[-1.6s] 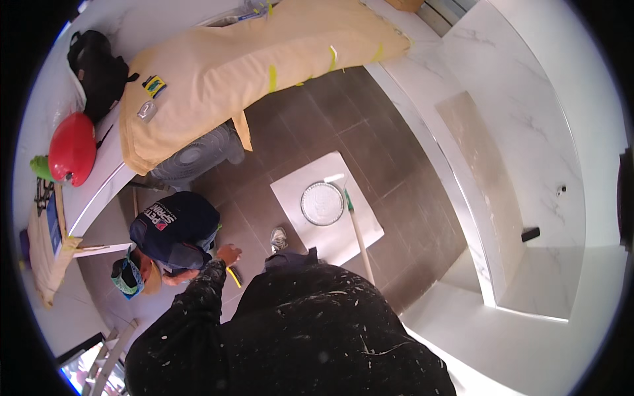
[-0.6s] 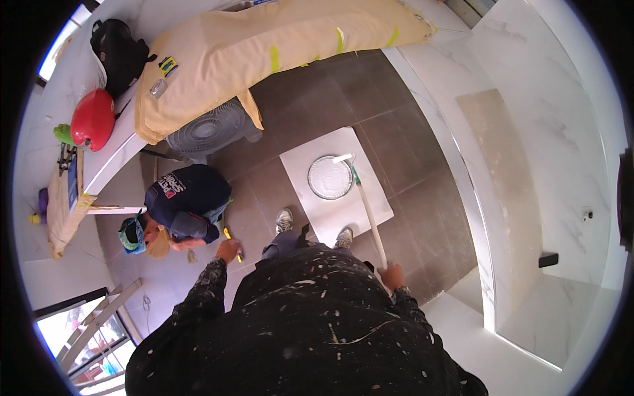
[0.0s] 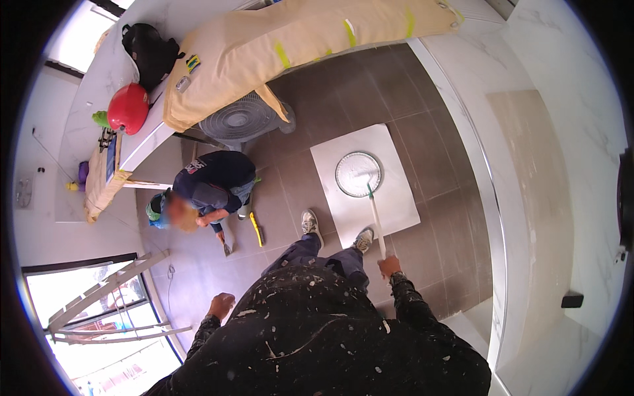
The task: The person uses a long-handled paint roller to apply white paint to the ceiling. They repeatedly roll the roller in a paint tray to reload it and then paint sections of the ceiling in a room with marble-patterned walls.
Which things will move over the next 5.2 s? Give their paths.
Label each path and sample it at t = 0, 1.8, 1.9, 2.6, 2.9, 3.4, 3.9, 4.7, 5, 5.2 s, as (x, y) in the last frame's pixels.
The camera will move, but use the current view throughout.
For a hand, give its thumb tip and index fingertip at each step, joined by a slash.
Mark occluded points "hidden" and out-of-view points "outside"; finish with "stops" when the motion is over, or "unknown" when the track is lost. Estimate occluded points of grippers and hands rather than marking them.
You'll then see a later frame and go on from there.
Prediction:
long-handled paint roller: (376, 218) (366, 196) (367, 187) hidden hidden hidden hidden hidden hidden hidden
left hand: (234, 299)/(235, 300) (203, 134)/(206, 131) (205, 124)/(208, 122) (243, 56)/(247, 45) (239, 56)/(243, 41) (220, 42)/(228, 29) (218, 41)/(226, 27) (212, 41)/(221, 25) (205, 44)/(214, 27) (209, 46)/(217, 29)
right hand: (379, 256)/(383, 254) (329, 254)/(338, 252) (326, 246)/(335, 245) (197, 20)/(205, 24) outside unknown

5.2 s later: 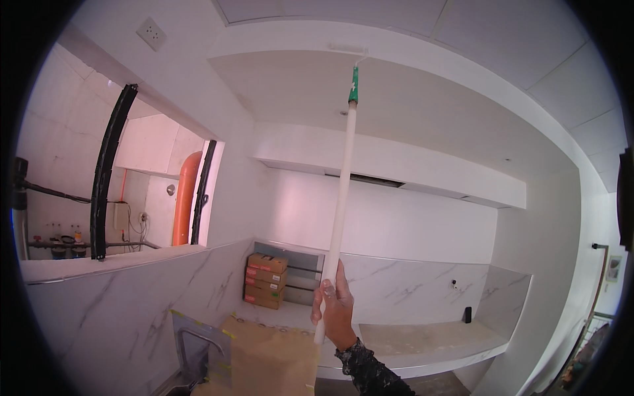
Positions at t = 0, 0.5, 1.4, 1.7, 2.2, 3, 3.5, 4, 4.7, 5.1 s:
long-handled paint roller: (344, 188) (340, 183) (347, 195) (344, 195) (350, 161) (384, 191) (387, 183) (389, 178) (411, 202) (415, 170)
right hand: (326, 282)/(337, 261) (320, 269)/(331, 248) (321, 296)/(335, 274) (323, 285)/(335, 263) (337, 223)/(345, 204) (372, 272)/(377, 254) (382, 251)/(386, 237) (381, 249)/(390, 231) (403, 281)/(409, 264) (411, 232)/(413, 219)

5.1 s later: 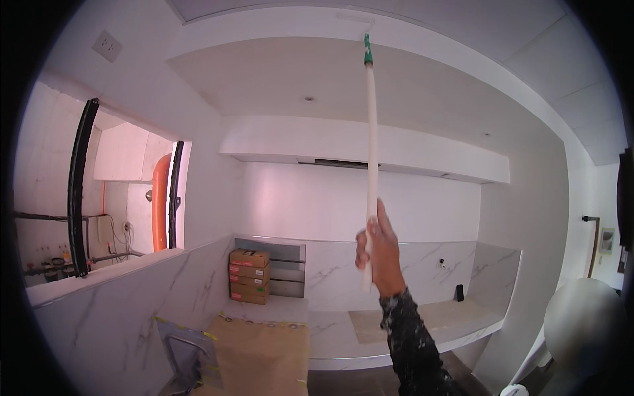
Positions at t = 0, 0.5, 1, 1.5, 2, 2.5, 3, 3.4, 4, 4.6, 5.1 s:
long-handled paint roller: (373, 150) (389, 190) (398, 144) (410, 159) (425, 199) (456, 190) (481, 163) (474, 194) (474, 204) (482, 166) (464, 185)
left hand: outside outside outside (328, 306)/(319, 277) (433, 211)/(434, 194) (461, 210)/(467, 198) (475, 144)/(475, 123) (474, 199)/(472, 178) (476, 229)/(476, 209) (475, 149)/(472, 130) (460, 189)/(461, 172)
right hand: (373, 218)/(377, 203) (382, 294)/(388, 273) (403, 200)/(398, 187) (412, 218)/(391, 216) (427, 294)/(405, 286) (452, 314)/(450, 281) (505, 218)/(491, 194) (491, 287)/(478, 259) (485, 324)/(473, 289) (508, 226)/(489, 203) (476, 270)/(465, 248)

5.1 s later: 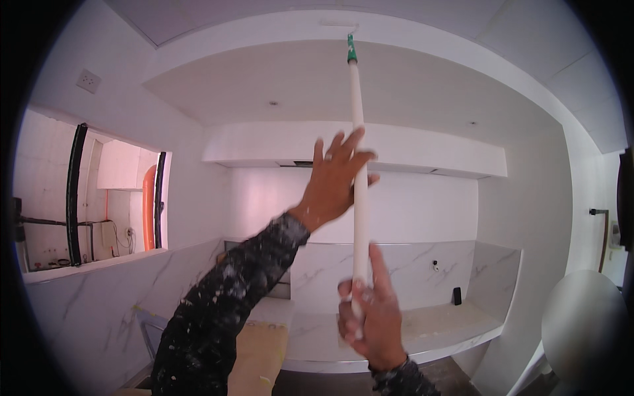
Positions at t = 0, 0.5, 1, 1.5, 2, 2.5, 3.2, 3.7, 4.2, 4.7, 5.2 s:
long-handled paint roller: (361, 173) (383, 192) (397, 179) (396, 141) (357, 189) (318, 168) (298, 187) (272, 153) (258, 187) (238, 181) (223, 158)
left hand: (370, 179)/(369, 158) (393, 241)/(397, 228) (406, 236)/(407, 223) (400, 144)/(399, 132) (364, 251)/(359, 245) (334, 178)/(330, 166) (307, 253)/(303, 243) (287, 194)/(283, 173) (266, 280)/(263, 263) (248, 263)/(244, 247) (238, 200)/(236, 187)
right hand: (357, 282)/(369, 252) (364, 340)/(386, 309) (375, 335)/(394, 304) (397, 234)/(405, 208) (330, 343)/(351, 316) (317, 279)/(322, 251) (285, 335)/(293, 319) (261, 243)/(263, 224) (235, 328)/(241, 309) (211, 318)/(217, 298) (196, 255)/(196, 248)

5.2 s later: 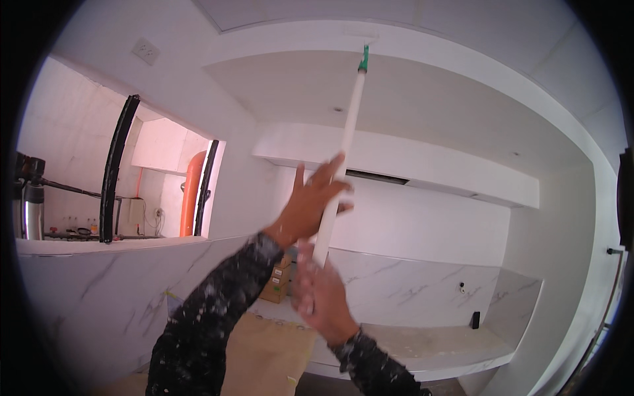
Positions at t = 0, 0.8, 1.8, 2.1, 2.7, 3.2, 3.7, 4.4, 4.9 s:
long-handled paint roller: (342, 163) (317, 183) (295, 170) (281, 176) (265, 176) (254, 171) (240, 125) (246, 172) (238, 148)
left hand: (345, 207)/(344, 193) (318, 264)/(313, 248) (286, 253)/(287, 239) (278, 245)/(277, 232) (259, 241)/(257, 231) (247, 245)/(247, 234) (244, 160)/(244, 147) (241, 239)/(239, 228) (241, 195)/(240, 182)
right hand: (305, 259)/(299, 251) (269, 317)/(267, 304) (245, 306)/(246, 295) (233, 291)/(236, 284) (222, 287)/(224, 280) (210, 293)/(213, 284) (195, 197)/(200, 193) (202, 281)/(206, 276) (194, 236)/(198, 234)

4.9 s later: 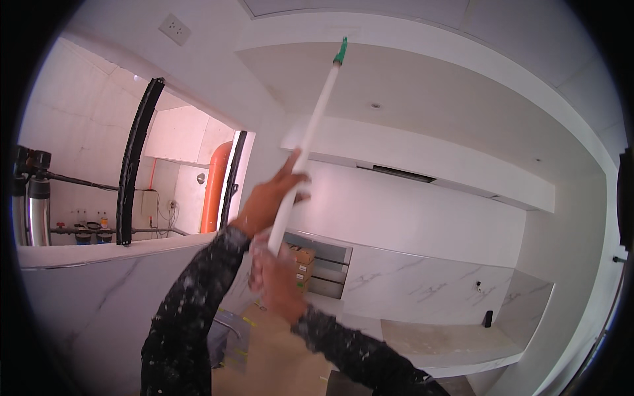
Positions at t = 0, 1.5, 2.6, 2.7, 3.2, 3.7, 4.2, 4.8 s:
long-handled paint roller: (307, 144) (319, 180) (344, 183) (346, 184) (350, 164) (372, 184) (379, 158) (393, 206)
left hand: (307, 196)/(305, 181) (317, 256)/(317, 240) (337, 267)/(340, 252) (336, 257)/(341, 241) (347, 224)/(348, 207) (362, 277)/(365, 263) (374, 216)/(375, 197) (385, 296)/(388, 282)
right hand: (254, 244)/(257, 242) (273, 314)/(273, 305) (294, 322)/(293, 313) (297, 309)/(296, 304) (304, 277)/(303, 276) (318, 331)/(313, 324) (330, 265)/(329, 260) (340, 348)/(335, 340)

